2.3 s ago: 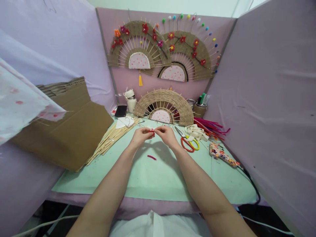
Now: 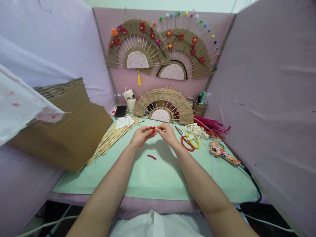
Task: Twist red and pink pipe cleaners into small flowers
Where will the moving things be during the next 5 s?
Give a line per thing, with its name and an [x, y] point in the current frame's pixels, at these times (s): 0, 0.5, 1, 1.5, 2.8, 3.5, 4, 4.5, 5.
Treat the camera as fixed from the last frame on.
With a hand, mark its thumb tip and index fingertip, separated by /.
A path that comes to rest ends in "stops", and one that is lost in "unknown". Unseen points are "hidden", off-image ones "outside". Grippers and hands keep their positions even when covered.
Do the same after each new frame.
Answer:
right hand: [156, 128]/[156, 130] [155, 129]/[155, 130] [154, 131]/[153, 132] [155, 131]/[154, 127] [156, 132]/[155, 133] [158, 125]/[157, 123] [157, 127]/[157, 130] [158, 126]/[155, 122] [156, 127]/[154, 129]

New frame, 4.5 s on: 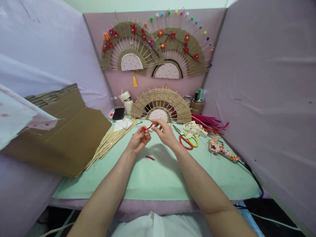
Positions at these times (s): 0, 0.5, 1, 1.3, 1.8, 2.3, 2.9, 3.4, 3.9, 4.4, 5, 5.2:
red pipe cleaner flower: [145, 128] [145, 129] [146, 129] [146, 128] [149, 130] [150, 130] [154, 132] [156, 134] [148, 131] [144, 130] [146, 132] [148, 137]
left hand: [147, 130]/[145, 128] [147, 131]/[144, 129] [147, 130]/[145, 128] [148, 130]/[146, 128] [150, 132]/[149, 130] [152, 131]/[149, 129] [153, 134]/[154, 134] [154, 138]/[155, 137] [148, 132]/[147, 130] [146, 133]/[143, 130] [147, 135]/[146, 132] [150, 137]/[150, 135]
right hand: [154, 127]/[151, 123] [151, 128]/[150, 131] [151, 129]/[149, 129] [153, 129]/[150, 130] [153, 128]/[151, 130] [154, 127]/[154, 127] [153, 131]/[155, 131] [156, 136]/[156, 135] [155, 128]/[154, 127] [151, 131]/[147, 129] [151, 132]/[150, 134] [152, 135]/[152, 138]

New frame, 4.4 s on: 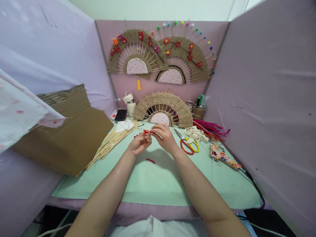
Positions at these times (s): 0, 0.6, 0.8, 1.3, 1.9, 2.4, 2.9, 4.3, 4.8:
red pipe cleaner flower: [147, 132] [148, 135] [150, 139] [147, 133] [149, 134] [150, 136] [149, 133] stops
left hand: [148, 136]/[146, 132] [150, 137]/[149, 134] [152, 139]/[152, 138] [148, 136]/[146, 131] [150, 139]/[149, 134] [151, 139]/[150, 136] [149, 136]/[148, 133] [149, 134]/[148, 132] [147, 134]/[145, 132]
right hand: [154, 133]/[149, 132] [153, 134]/[153, 136] [154, 137]/[155, 140] [154, 133]/[151, 131] [154, 134]/[153, 136] [154, 136]/[154, 139] [153, 134]/[152, 136] [154, 133]/[153, 134] [155, 133]/[150, 129]

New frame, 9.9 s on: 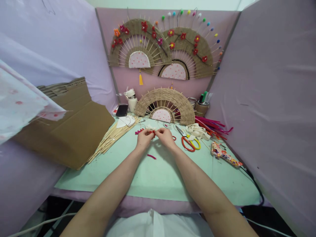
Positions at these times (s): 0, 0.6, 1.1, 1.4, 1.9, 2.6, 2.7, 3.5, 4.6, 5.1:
red pipe cleaner flower: [154, 133] [154, 132] [155, 129] [153, 129] [152, 129] [153, 130] [153, 129] [155, 131] [157, 141] [154, 131]
left hand: [154, 134]/[154, 133] [154, 133]/[155, 132] [156, 132]/[157, 129] [154, 130]/[155, 131] [153, 130]/[155, 131] [154, 130]/[155, 131] [155, 129]/[155, 130] [156, 132]/[157, 135] [157, 143]/[157, 146] [156, 134]/[155, 138]
right hand: [156, 132]/[155, 134] [157, 129]/[156, 132] [158, 127]/[157, 130] [158, 126]/[156, 126] [155, 129]/[153, 130] [157, 129]/[155, 129] [158, 126]/[156, 126] [160, 126]/[157, 127] [159, 137]/[155, 139] [159, 129]/[156, 128]

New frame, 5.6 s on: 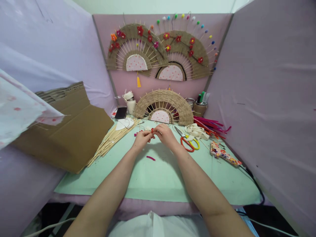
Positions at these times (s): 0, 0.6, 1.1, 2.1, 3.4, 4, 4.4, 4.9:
left hand: [155, 133]/[155, 138] [152, 132]/[153, 131] [152, 133]/[155, 133] [152, 133]/[155, 134] [153, 133]/[154, 135] [151, 133]/[154, 134] [151, 134]/[154, 136] [153, 136]/[154, 139]
right hand: [154, 131]/[152, 133] [156, 128]/[154, 129] [156, 130]/[155, 131] [158, 128]/[157, 128] [154, 130]/[154, 134] [152, 131]/[152, 131] [152, 132]/[150, 132] [153, 136]/[154, 137]

